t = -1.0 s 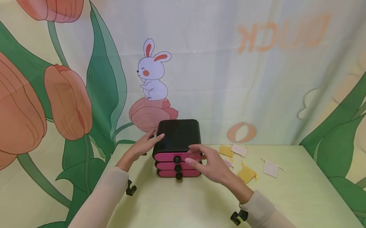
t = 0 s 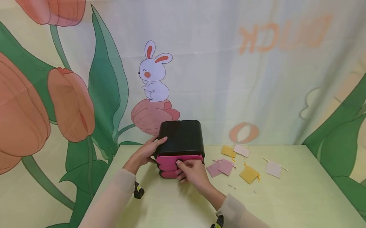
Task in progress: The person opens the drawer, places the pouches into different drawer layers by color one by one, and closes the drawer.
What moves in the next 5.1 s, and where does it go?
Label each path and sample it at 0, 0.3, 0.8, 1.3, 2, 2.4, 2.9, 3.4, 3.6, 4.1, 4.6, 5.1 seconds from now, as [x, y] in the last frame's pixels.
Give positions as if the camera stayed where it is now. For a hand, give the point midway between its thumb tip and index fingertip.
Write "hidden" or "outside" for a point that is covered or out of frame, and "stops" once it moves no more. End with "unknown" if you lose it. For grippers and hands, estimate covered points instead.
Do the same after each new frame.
pink drawer with black knob: [180, 161] [179, 165] [178, 169] stops
pink drawstring pouch: [225, 167] [225, 167] [225, 167] [225, 167] [225, 167] [224, 167] [210, 155] [188, 164] stops
right hand: [178, 161] [176, 170] [177, 179] [205, 180] [226, 160] [227, 157] [215, 146] [192, 154] [191, 156] [204, 147] [219, 161] [221, 163]

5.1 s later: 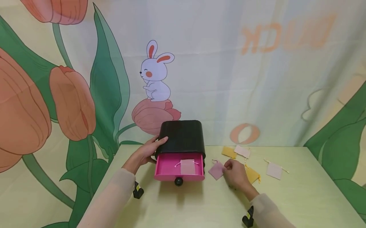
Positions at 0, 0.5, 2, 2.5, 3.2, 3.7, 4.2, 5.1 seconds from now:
pink drawer with black knob: [179, 168] [179, 168] [179, 168] [179, 170] [180, 160] stops
pink drawer with black knob: hidden hidden hidden hidden [175, 168] [175, 168] [180, 167] [180, 178]
pink drawstring pouch: [217, 171] [215, 146] [169, 167] [169, 167] hidden hidden hidden hidden
right hand: [221, 163] [219, 141] [173, 173] [176, 185] [178, 165] [180, 168] [179, 169] [178, 191]

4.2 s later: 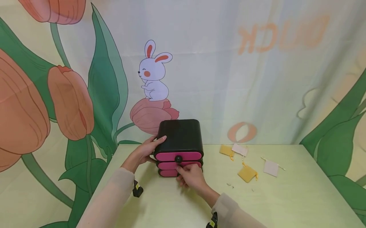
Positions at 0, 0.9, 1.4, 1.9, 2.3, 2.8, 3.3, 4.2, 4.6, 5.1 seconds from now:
pink drawer with black knob: [178, 166] [179, 177] stops
yellow drawstring pouch: [247, 174] [247, 174] [247, 174] [247, 174] [246, 173] [236, 172] [200, 169] [185, 176] stops
right hand: [178, 167] [177, 189] [196, 180] [235, 165] [246, 168] [237, 165] [203, 162] [215, 154] [228, 153] [228, 153]

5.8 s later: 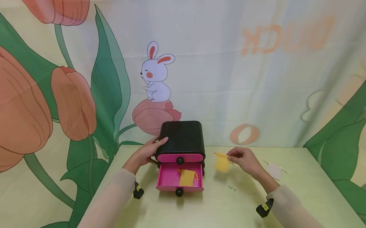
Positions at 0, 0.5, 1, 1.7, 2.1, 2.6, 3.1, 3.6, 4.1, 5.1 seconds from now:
pink drawer with black knob: [180, 179] [180, 179] [180, 179] [180, 179] [180, 179] [180, 174] [180, 167] stops
pink drawer with black knob: hidden hidden hidden hidden hidden hidden [175, 175] [180, 175] [181, 181] [181, 187]
yellow drawstring pouch: [222, 163] [190, 166] [173, 177] [173, 176] [173, 176] [173, 176] hidden hidden hidden hidden
right hand: [224, 153] [197, 155] [179, 167] [178, 175] [178, 199] [176, 183] [177, 170] [182, 176] [180, 184] [195, 183]

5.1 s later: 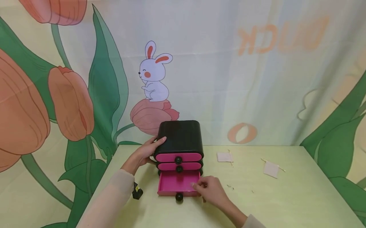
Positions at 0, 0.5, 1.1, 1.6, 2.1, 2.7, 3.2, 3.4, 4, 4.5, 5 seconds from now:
white drawstring pouch: [225, 157] [225, 157] [224, 158] [221, 161] [201, 173] [189, 184] stops
white drawstring pouch: [271, 169] [271, 169] [271, 169] [271, 169] [271, 169] [271, 169] [271, 169] [271, 169] [271, 169] [269, 172] [243, 173]
right hand: [193, 182] [227, 156] [229, 158] [227, 156] [208, 163] [194, 173] [197, 170] [214, 164] [267, 158] [269, 164] [244, 162]

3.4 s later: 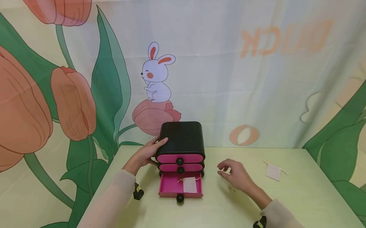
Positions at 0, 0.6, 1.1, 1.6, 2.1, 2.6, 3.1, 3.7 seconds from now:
white drawstring pouch: [273, 172] [273, 172] [271, 174] [244, 175] [204, 174] [180, 182] [177, 184] [176, 184]
right hand: [215, 166] [269, 160] [271, 166] [246, 164] [209, 163] [187, 171] [184, 174] [182, 198]

